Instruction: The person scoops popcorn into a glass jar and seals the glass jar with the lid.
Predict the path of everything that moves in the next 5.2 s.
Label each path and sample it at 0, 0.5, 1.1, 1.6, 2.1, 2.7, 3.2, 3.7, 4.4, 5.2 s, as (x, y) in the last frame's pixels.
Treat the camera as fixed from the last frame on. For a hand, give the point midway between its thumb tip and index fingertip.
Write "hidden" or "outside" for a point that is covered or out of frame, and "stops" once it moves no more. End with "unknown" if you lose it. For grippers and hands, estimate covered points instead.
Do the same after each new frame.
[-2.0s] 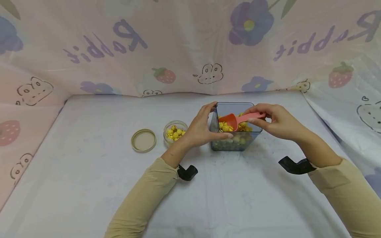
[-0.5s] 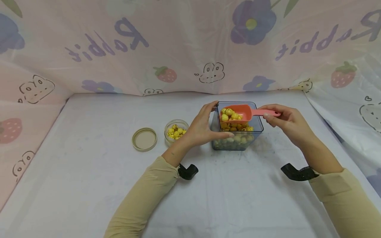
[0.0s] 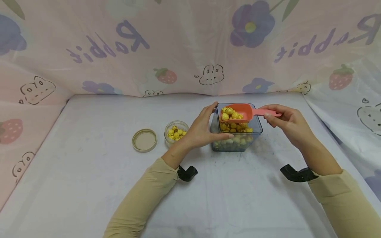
pink plastic scoop: (248, 112) (247, 111) (247, 107) (236, 106) (227, 106) (218, 108) (210, 111) (203, 114) (199, 119) (202, 117)
left hand: (226, 118) (218, 117) (202, 117) (191, 120) (184, 124) (181, 128) (180, 131) unknown
right hand: (265, 114) (264, 113) (266, 108) (254, 106) (245, 106) (234, 107) (225, 109) (216, 112) (212, 116) (214, 114)

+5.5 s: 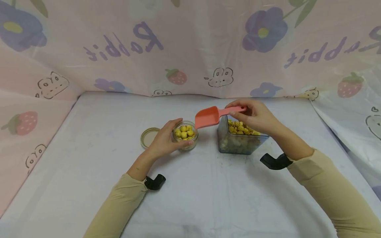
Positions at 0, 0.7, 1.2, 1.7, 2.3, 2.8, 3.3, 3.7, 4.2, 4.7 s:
pink plastic scoop: (217, 114) (236, 109) (247, 108) (257, 110) (259, 113) (258, 116) (255, 118) (253, 118) (249, 120) (248, 125)
left hand: (188, 131) (199, 120) (207, 120) (221, 120) (233, 121) (236, 119) stops
right hand: (230, 113) (252, 108) (265, 108) (275, 111) (276, 114) (274, 114) (271, 116) (267, 115) (262, 117) (260, 125)

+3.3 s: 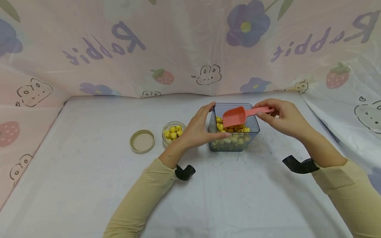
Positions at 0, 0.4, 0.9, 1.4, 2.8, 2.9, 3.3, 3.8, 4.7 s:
pink plastic scoop: (243, 115) (241, 115) (237, 117) (236, 123) (247, 111) (247, 111) (247, 109) (244, 104) (224, 99)
right hand: (259, 112) (255, 111) (250, 113) (248, 121) (261, 112) (262, 112) (262, 110) (260, 105) (241, 99)

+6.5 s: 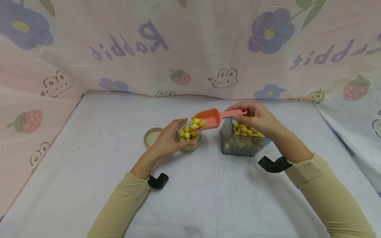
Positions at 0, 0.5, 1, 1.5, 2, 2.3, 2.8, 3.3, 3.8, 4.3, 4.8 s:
pink plastic scoop: (217, 117) (214, 121) (215, 119) (219, 116) (227, 113) (234, 111) (250, 111) (261, 112) (266, 115) (261, 118) (257, 121)
right hand: (232, 115) (228, 118) (229, 117) (234, 114) (242, 113) (250, 111) (265, 112) (276, 115) (283, 117) (276, 119) (270, 122)

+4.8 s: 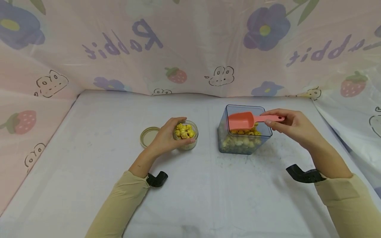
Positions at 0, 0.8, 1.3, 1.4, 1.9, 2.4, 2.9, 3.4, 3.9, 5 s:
right hand: (267, 120) (262, 121) (264, 119) (265, 118) (270, 108) (254, 109) (239, 111) (224, 117) (209, 123) (193, 130)

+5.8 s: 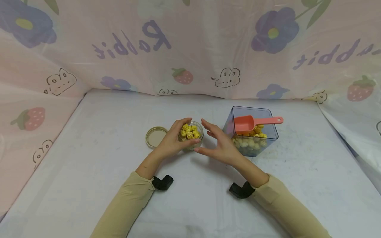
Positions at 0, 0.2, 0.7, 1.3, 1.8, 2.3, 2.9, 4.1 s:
left hand: (196, 129) (196, 130) (196, 129) (194, 129) (186, 130) (179, 131) (167, 133) (157, 139)

